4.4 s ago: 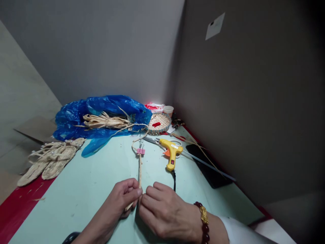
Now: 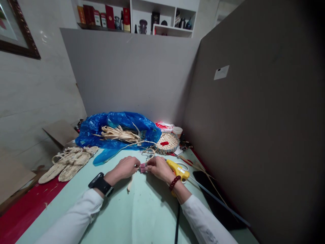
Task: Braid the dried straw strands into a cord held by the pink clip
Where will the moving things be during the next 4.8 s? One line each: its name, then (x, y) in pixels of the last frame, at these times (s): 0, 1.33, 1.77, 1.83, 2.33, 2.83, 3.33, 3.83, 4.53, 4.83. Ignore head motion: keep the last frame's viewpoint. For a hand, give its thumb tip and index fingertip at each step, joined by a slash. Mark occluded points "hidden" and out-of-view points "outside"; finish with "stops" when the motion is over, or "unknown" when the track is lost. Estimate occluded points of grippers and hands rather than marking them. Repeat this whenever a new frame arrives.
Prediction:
braided straw cord: (138, 167) hidden (139, 170) (139, 171) (141, 171) (145, 175) (144, 175) (145, 175) (148, 177) (148, 177)
right hand: (143, 169)/(145, 171) (146, 162)/(144, 165) (146, 162)/(144, 166) (145, 162)/(144, 166) (147, 164)/(147, 163) (147, 181)/(146, 188) (147, 180)/(144, 186) (147, 181)/(144, 185) (152, 183)/(149, 191) (153, 184)/(152, 192)

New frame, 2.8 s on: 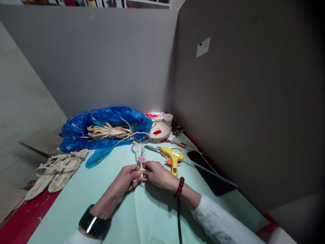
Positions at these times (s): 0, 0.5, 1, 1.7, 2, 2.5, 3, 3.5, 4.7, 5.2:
left hand: (145, 170)/(141, 175) (140, 171)/(137, 181) (144, 185)/(150, 184) (147, 171)/(145, 175) (147, 170)/(142, 175) (145, 170)/(139, 177) (147, 173)/(144, 178) (145, 175)/(141, 186) (151, 170)/(146, 176) unknown
right hand: (145, 172)/(144, 178) (145, 170)/(143, 176) (145, 172)/(143, 176) (150, 173)/(148, 180) (150, 173)/(151, 180) (146, 190)/(144, 190) (147, 172)/(143, 178) (148, 172)/(145, 176) (150, 173)/(148, 171) (151, 177)/(151, 173)

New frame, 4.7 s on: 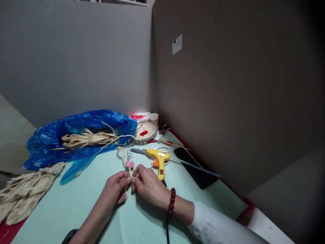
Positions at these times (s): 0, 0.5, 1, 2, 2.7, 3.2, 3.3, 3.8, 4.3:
single dried straw strand: (191, 157) (191, 157) (191, 157) (176, 144) (171, 168) (137, 174) (136, 174) (146, 175) (149, 142)
right hand: (135, 179)/(132, 177) (137, 182)/(136, 178) (141, 179)/(143, 179) (179, 149)/(180, 144) (154, 155)/(157, 160) (140, 176)/(133, 176) (138, 173)/(138, 180) (133, 177)/(135, 184) (162, 135)/(157, 136)

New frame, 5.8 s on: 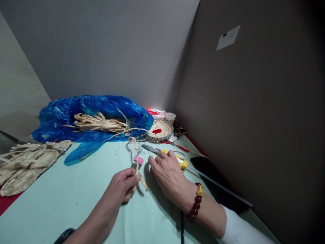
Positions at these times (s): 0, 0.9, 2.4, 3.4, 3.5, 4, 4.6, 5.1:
single dried straw strand: hidden (156, 173) (151, 171) (154, 174) (154, 172) (153, 174) (154, 171) (145, 172)
left hand: (144, 173)/(137, 181) (146, 176)/(145, 182) (145, 178)/(141, 183) (145, 178)/(140, 184) (146, 178)/(141, 185) (146, 179)/(144, 182) (147, 180)/(141, 184) (146, 182)/(141, 184)
right hand: (156, 167)/(154, 168) (149, 178)/(147, 179) (148, 179)/(147, 187) (153, 185)/(151, 192) (153, 183)/(153, 190) (147, 188)/(150, 191) (151, 182)/(150, 191) (146, 184)/(150, 189)

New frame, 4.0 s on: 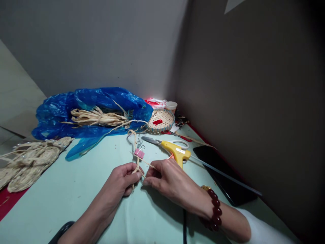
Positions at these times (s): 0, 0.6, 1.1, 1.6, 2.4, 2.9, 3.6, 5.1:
single dried straw strand: (153, 167) (154, 164) (145, 165) (148, 163) (151, 161) (150, 160) (157, 162) (148, 181)
left hand: (146, 172)/(144, 175) (146, 173)/(141, 176) (145, 175)/(141, 176) (145, 175)/(138, 179) (145, 176)/(142, 178) stops
right hand: (147, 181)/(150, 183) (150, 175)/(150, 184) (145, 177)/(150, 181) (149, 174)/(149, 179) (151, 175)/(152, 172) (151, 174)/(149, 172) (150, 171)/(153, 166) (156, 190)/(163, 206)

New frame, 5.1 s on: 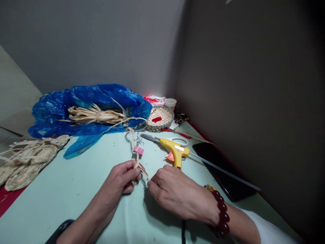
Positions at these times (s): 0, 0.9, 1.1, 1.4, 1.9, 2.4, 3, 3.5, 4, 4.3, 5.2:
single dried straw strand: (147, 178) (164, 205) (154, 206) (162, 209) (184, 227) hidden hidden (171, 232) (145, 215) (129, 205) (122, 222)
left hand: (144, 169)/(142, 176) (143, 166)/(137, 175) (143, 165)/(139, 174) (143, 166)/(139, 174) (142, 166)/(136, 174) (141, 167)/(141, 177) (144, 170)/(142, 172) (146, 167)/(145, 170) (146, 167)/(149, 169) (142, 167)/(144, 166) (138, 168)/(134, 164)
right hand: (155, 187)/(161, 202) (145, 166)/(149, 185) (139, 170)/(144, 176) (141, 175)/(142, 175) (142, 167)/(144, 182) (148, 175)/(147, 182) (147, 173)/(147, 181) (149, 175)/(144, 166) (143, 178)/(141, 177) (144, 163)/(144, 166) (141, 169)/(139, 175)

